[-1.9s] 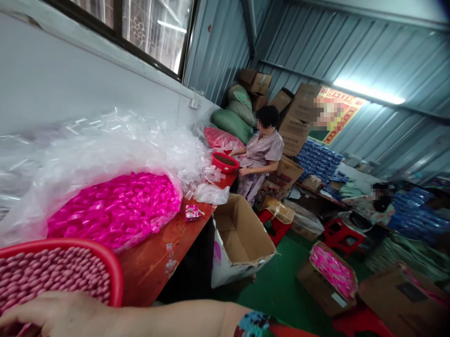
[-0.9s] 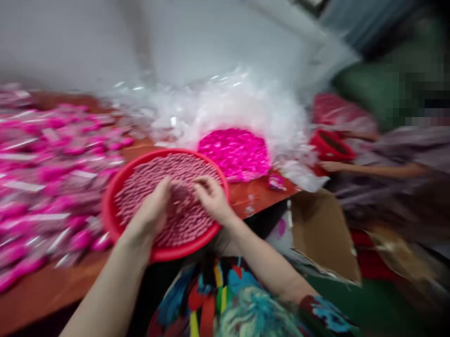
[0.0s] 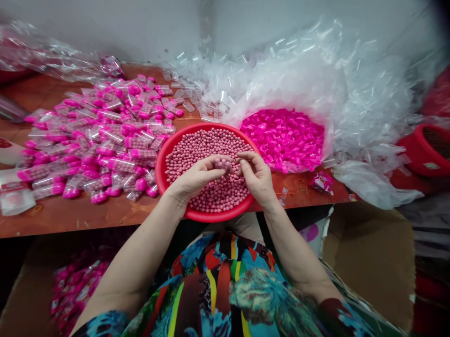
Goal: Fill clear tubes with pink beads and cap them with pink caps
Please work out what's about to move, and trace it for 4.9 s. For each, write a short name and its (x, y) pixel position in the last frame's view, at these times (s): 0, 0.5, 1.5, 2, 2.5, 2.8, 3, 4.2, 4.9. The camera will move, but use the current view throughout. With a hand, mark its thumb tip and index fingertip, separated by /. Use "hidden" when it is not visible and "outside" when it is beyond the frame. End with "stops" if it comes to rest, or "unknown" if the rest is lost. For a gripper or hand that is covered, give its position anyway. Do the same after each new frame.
clear plastic tube: (224, 166) (222, 166) (223, 169) (219, 165) (218, 161) (214, 163) (217, 161) (212, 163) (209, 163)
left hand: (229, 172)/(232, 162) (228, 176)/(229, 165) (225, 176)/(226, 171) (224, 160)/(224, 165) (219, 165)/(223, 154) (217, 165)/(223, 155) (221, 165)/(224, 155) (212, 153)/(217, 155) (209, 152)/(214, 152)
right hand: (242, 161)/(237, 156) (247, 161)/(243, 157) (234, 162)/(229, 161) (269, 144)/(264, 143) (256, 145)/(253, 141) (255, 143)/(253, 143) unknown

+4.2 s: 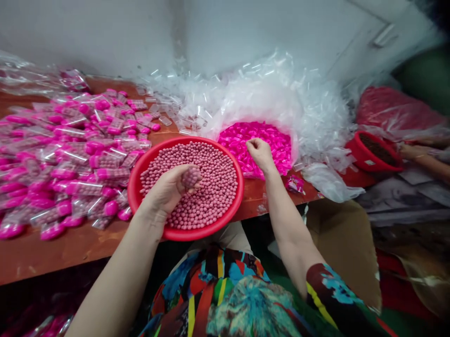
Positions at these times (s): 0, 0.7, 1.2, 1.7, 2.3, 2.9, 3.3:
clear plastic tube: (192, 178) (189, 178) (196, 176) (204, 192) (200, 199) (209, 204) (199, 192)
pink flip cap: hidden hidden (259, 164) (209, 180) (199, 188) (213, 199) (200, 184)
left hand: (192, 168)/(197, 169) (188, 166)/(193, 167) (194, 166)/(202, 167) (209, 188)/(210, 180) (204, 191)/(205, 187) (217, 200)/(217, 200) (205, 188)/(204, 187)
right hand: (245, 144)/(241, 145) (233, 144)/(232, 140) (261, 159)/(256, 154) (211, 183)/(209, 175) (206, 190)/(198, 190) (205, 169)/(183, 167) (201, 171)/(192, 167)

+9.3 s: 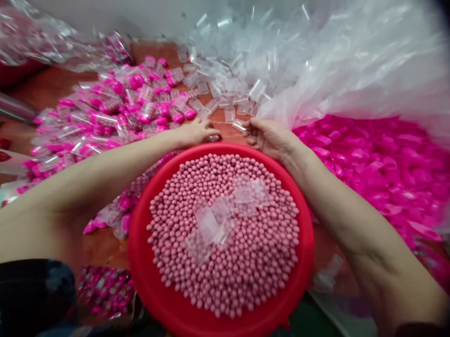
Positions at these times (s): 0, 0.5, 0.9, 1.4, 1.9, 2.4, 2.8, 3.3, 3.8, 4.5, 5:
handful of empty clear tubes: (200, 118) (182, 128) (201, 242) (211, 227) stops
clear plastic tube: hidden hidden hidden (215, 290) (234, 316) (241, 319) (246, 322) (254, 326) (227, 295) (222, 314) (220, 317)
pink flip cap: hidden hidden hidden hidden hidden hidden hidden (370, 232) (244, 303) (228, 295) (225, 297)
right hand: (248, 124)/(246, 128) (308, 224)/(314, 198) (236, 273)/(238, 257) outside (254, 321)/(234, 309) (367, 318)/(357, 298) (328, 219)/(335, 227) (345, 224)/(350, 215) (256, 315)/(234, 292) (239, 311)/(224, 294) (238, 315)/(218, 295)

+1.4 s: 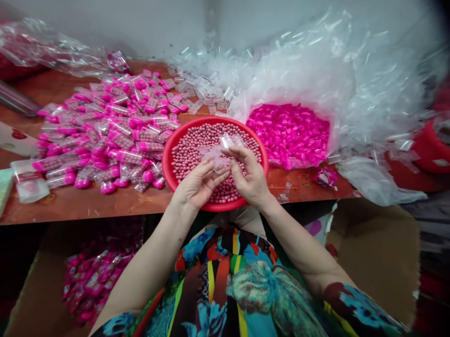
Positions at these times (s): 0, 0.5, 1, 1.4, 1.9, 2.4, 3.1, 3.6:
clear plastic tube: (219, 168) (230, 172) (233, 169) (235, 167) (238, 164) (225, 174) stops
pink flip cap: hidden hidden hidden hidden (284, 141) (233, 164) (226, 161) (225, 159)
left hand: (217, 164)/(216, 159) (231, 173)/(227, 168) (229, 181)/(229, 185) (241, 177)/(238, 178) (239, 163)/(241, 164) (222, 165)/(229, 167) stops
right hand: (231, 163)/(225, 150) (239, 168)/(230, 164) (279, 156)/(276, 154) (275, 155)/(277, 156) (274, 140)/(276, 137) (239, 165)/(229, 162) (231, 162)/(224, 160) (231, 161)/(222, 158)

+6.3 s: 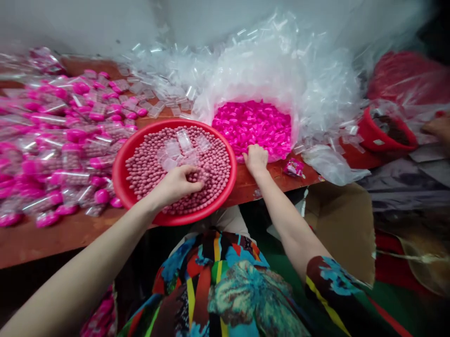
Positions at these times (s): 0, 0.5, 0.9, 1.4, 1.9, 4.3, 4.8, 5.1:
pink flip cap: hidden (212, 140) (177, 166) (173, 170) (176, 174) hidden hidden hidden
right hand: (245, 154)/(245, 152) (216, 150)/(212, 143) (189, 172)/(181, 169) (185, 174)/(175, 174) (182, 164)/(176, 175) unknown

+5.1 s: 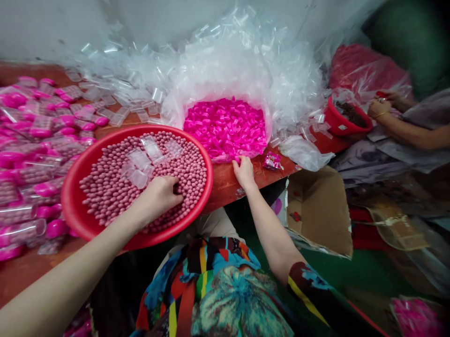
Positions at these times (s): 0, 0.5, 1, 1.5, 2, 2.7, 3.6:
clear plastic tube: (176, 189) (152, 188) (147, 194) (150, 197) (150, 194) (148, 197) (149, 206)
pink flip cap: hidden (197, 144) (146, 176) (142, 182) (150, 171) (136, 183) (146, 192)
left hand: (177, 195)/(174, 196) (153, 186)/(161, 189) (146, 192)/(155, 191) (150, 194)/(155, 188) (150, 193)/(153, 190) (150, 192)/(151, 188) (153, 198)/(156, 199)
right hand: (235, 160)/(235, 157) (202, 154)/(202, 144) (160, 179)/(148, 172) (158, 188)/(142, 185) (164, 178)/(152, 171) (152, 185)/(143, 183) (131, 166)/(126, 175)

